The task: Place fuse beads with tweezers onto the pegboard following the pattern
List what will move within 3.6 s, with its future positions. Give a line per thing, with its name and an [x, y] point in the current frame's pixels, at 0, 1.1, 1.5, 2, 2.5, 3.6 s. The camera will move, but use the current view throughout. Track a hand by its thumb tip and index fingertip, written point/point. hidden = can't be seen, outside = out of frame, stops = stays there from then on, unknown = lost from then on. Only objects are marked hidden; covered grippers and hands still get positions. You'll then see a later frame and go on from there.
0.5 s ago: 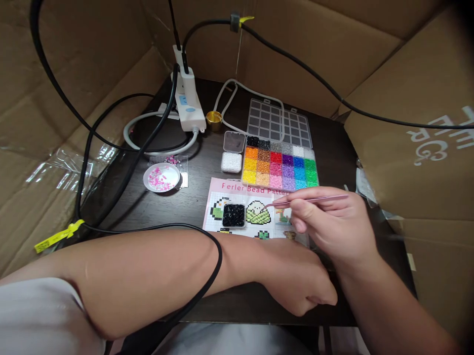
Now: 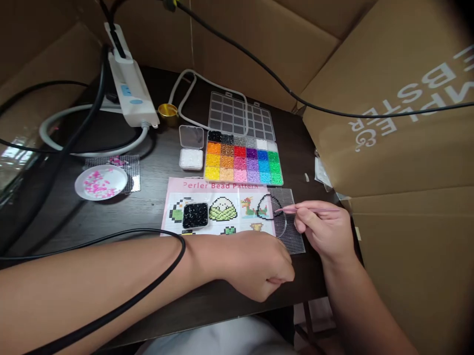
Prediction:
pink tweezers: [298, 209] [297, 208] [297, 209] [297, 208] [298, 212] [310, 191]
right hand: [296, 209]/[292, 207] [293, 208]/[288, 208] [291, 209]/[285, 209] [292, 209]/[286, 208] [293, 212]/[287, 212] [317, 187]/[313, 188]

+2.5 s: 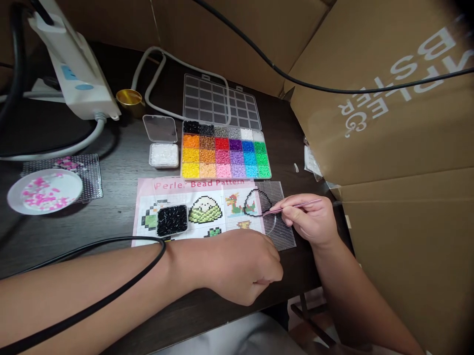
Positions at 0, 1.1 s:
pink tweezers: [287, 207] [299, 185]
right hand: [281, 208]/[275, 208] [305, 181]/[302, 181]

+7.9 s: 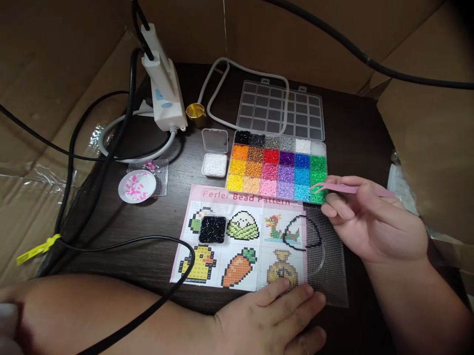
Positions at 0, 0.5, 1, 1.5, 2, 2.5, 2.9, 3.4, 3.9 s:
pink tweezers: [353, 189] [347, 199] [345, 196] [342, 197] [346, 198] [343, 200] [337, 203] stops
right hand: [360, 184]/[347, 179] [331, 197]/[335, 196] [330, 196]/[333, 195] [331, 196]/[333, 196] [330, 196]/[332, 196] [327, 202]/[330, 205] [325, 203]/[327, 204] [322, 205]/[325, 206] [321, 205]/[324, 207]

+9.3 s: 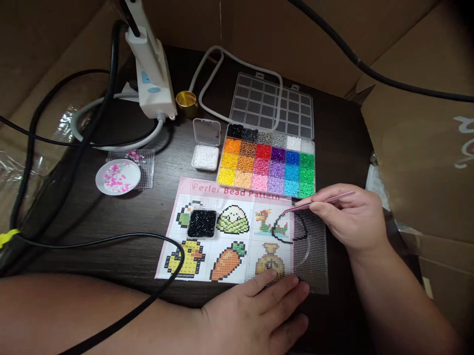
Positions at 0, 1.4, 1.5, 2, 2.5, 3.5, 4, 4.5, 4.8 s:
right hand: [306, 203]/[308, 203] [305, 204]/[308, 202] [305, 204]/[308, 203] [303, 207]/[307, 207] [302, 207]/[305, 207] [301, 210]/[305, 210] stops

